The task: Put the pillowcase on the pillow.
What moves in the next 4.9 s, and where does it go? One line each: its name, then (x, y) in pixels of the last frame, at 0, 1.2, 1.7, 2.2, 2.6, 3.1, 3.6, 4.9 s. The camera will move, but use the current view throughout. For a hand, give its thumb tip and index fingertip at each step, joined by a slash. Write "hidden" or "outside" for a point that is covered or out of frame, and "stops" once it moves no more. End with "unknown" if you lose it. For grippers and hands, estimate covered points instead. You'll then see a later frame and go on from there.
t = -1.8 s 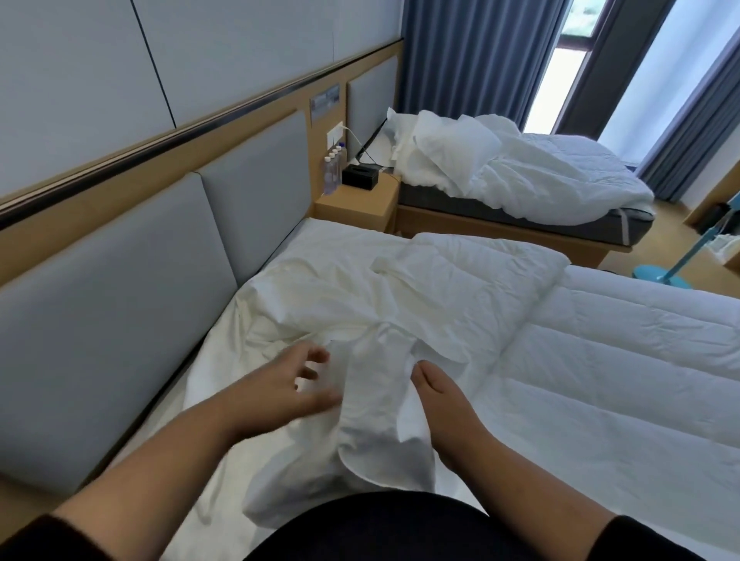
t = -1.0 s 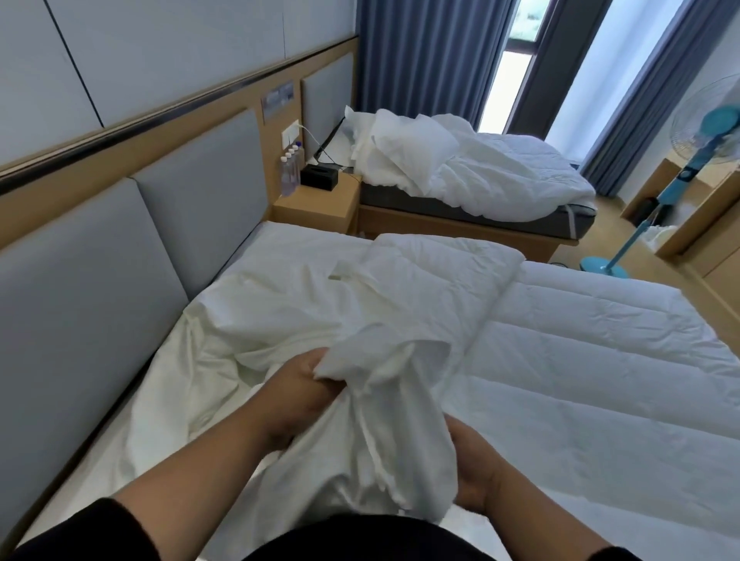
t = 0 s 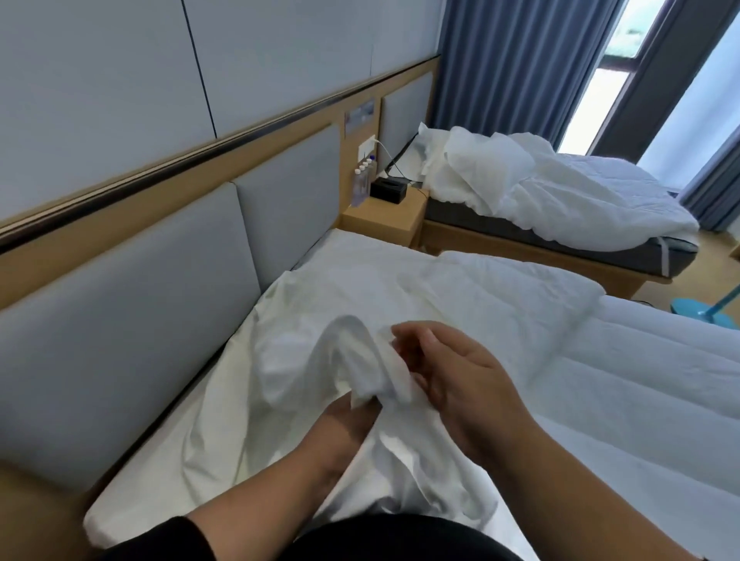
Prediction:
white linen cover: (353, 376) (342, 412) (325, 444) (294, 371) (368, 392) (370, 391) (384, 385) (372, 400)
left hand: (396, 401)/(404, 404) (324, 416)/(361, 435) (176, 436)/(229, 447) (285, 84)/(284, 97) (400, 269)/(409, 275) (417, 456)/(400, 395) (404, 394)/(406, 375) (311, 514)/(322, 528)
right hand: (422, 333)/(392, 338) (394, 302)/(375, 321) (394, 446)/(421, 475) (395, 452)/(408, 489) (433, 414)/(423, 450) (442, 373)/(434, 393) (442, 415)/(442, 457) (419, 395)/(411, 398)

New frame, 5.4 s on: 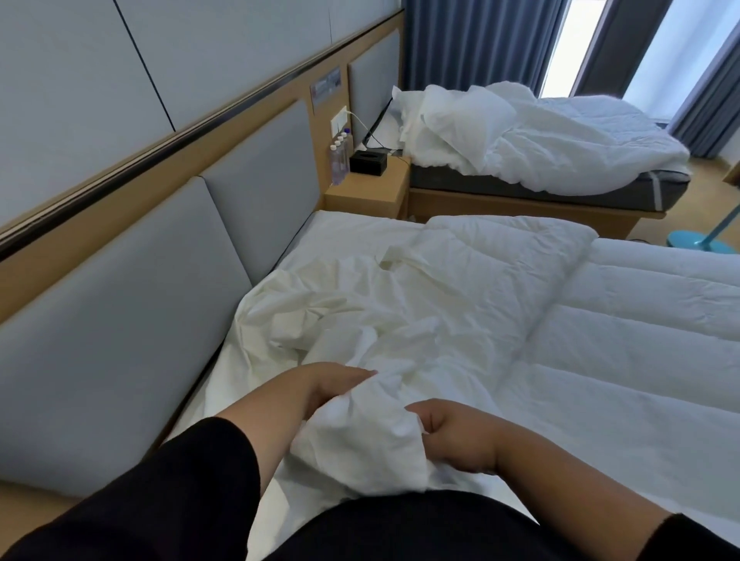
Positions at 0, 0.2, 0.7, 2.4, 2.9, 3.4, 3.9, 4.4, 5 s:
white linen cover: (353, 387) (374, 383) (379, 299) (354, 371) (333, 377) (314, 382) (319, 373) (326, 396) (333, 356)
left hand: (381, 372)/(373, 391) (371, 369)/(373, 389) (425, 344)/(461, 333) (339, 370)/(338, 388) unknown
right hand: (401, 452)/(409, 457) (408, 435)/(413, 443) (411, 371)/(405, 365) (371, 371)/(374, 383) unknown

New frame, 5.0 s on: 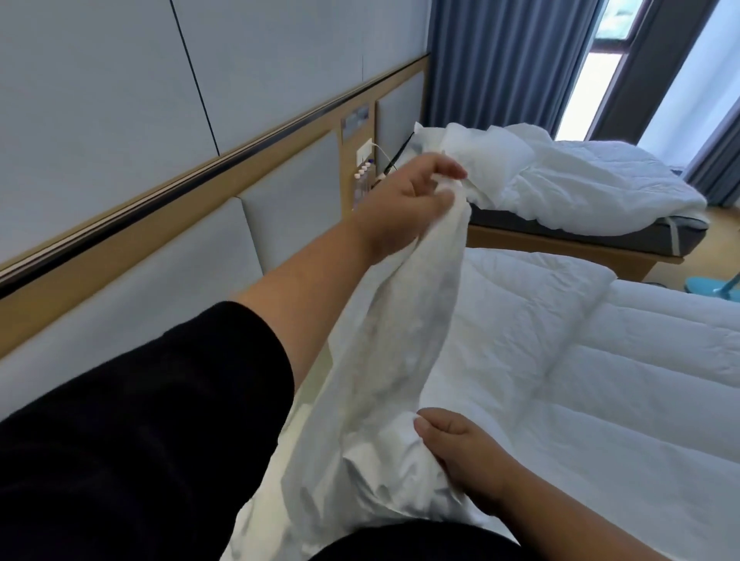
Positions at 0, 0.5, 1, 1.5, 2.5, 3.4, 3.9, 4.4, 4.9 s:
white linen cover: (376, 382) (400, 398) (402, 397) (407, 396) (392, 366) (422, 396) (391, 400) (380, 369) (375, 405)
left hand: (444, 199)/(463, 186) (406, 431)/(425, 419) (380, 397)/(385, 423) (414, 413)/(418, 413) (408, 401)/(414, 417) (409, 366)/(416, 388) (373, 389)/(394, 403) (381, 388)/(392, 396) (341, 381)/(352, 394)
right hand: (411, 421)/(424, 448) (451, 384)/(443, 413) (476, 375)/(481, 403) (433, 467)/(423, 429) (425, 385)/(427, 388) (514, 404)/(481, 455) (460, 365)/(453, 366) (412, 210)/(376, 226) (414, 440)/(404, 444)

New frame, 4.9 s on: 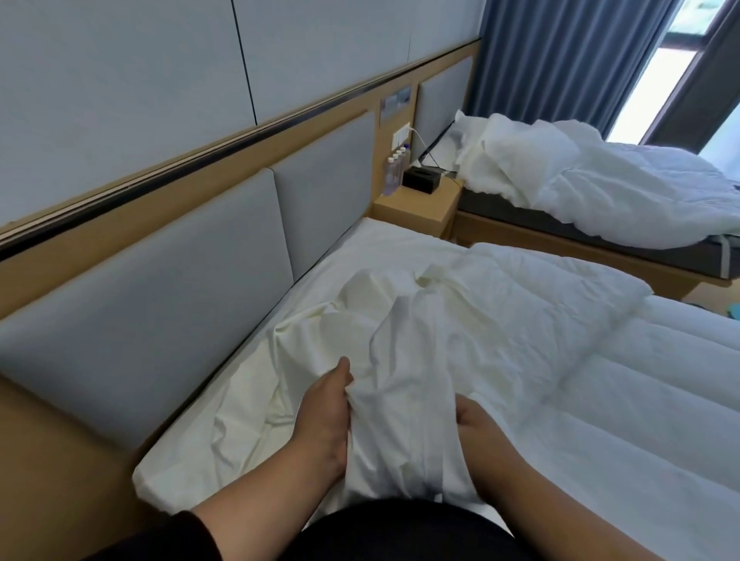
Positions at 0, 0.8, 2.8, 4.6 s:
white linen cover: (382, 382) (393, 381) (393, 383) (367, 386)
left hand: (351, 355)/(360, 369) (381, 371)/(376, 397) (377, 369)/(400, 370) (349, 351)/(364, 343)
right hand: (415, 421)/(405, 422) (483, 315)/(470, 341) (465, 382)/(443, 390) (407, 380)/(416, 398)

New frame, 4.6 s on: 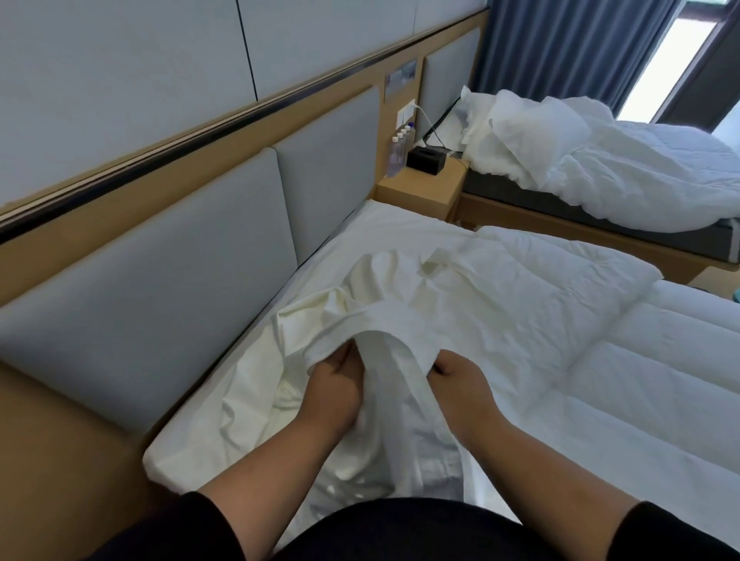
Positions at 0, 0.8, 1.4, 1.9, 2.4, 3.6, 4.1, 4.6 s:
white linen cover: (382, 376) (372, 385) (367, 386) (375, 360) (408, 375) (331, 379) (307, 354) (327, 317)
left hand: (363, 340)/(378, 331) (322, 449)/(339, 444) (257, 350)/(239, 352) outside/(436, 30) (419, 311)/(407, 345) (322, 363)/(332, 385) (251, 269)/(256, 271) (311, 217)/(344, 257)
right hand: (422, 370)/(432, 388) (455, 345)/(433, 343) (445, 390)/(438, 421) (460, 384)/(458, 404) (456, 369)/(448, 394) (372, 369)/(349, 357) (356, 359)/(365, 329) (372, 265)/(355, 266)

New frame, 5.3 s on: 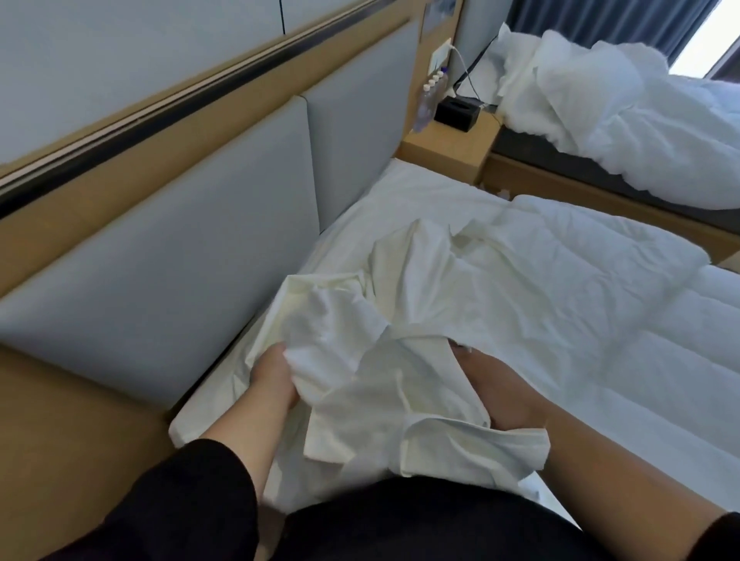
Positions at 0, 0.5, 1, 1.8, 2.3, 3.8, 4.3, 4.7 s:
white linen cover: (382, 370) (416, 346) (407, 326) (402, 322) (423, 329) (563, 403) (625, 431) (663, 466)
left hand: (293, 342)/(295, 348) (483, 263)/(480, 282) (385, 302)/(391, 302) (385, 317)/(381, 340) (472, 368)/(472, 354) (514, 296)/(512, 308) (622, 384)/(597, 402) (589, 382)/(605, 400)
right hand: (447, 335)/(447, 313) (448, 335)/(427, 348) (440, 356)/(436, 373) (459, 373)/(459, 361) (468, 358)/(450, 357) (608, 413)/(602, 447) (686, 346)/(660, 391) outside

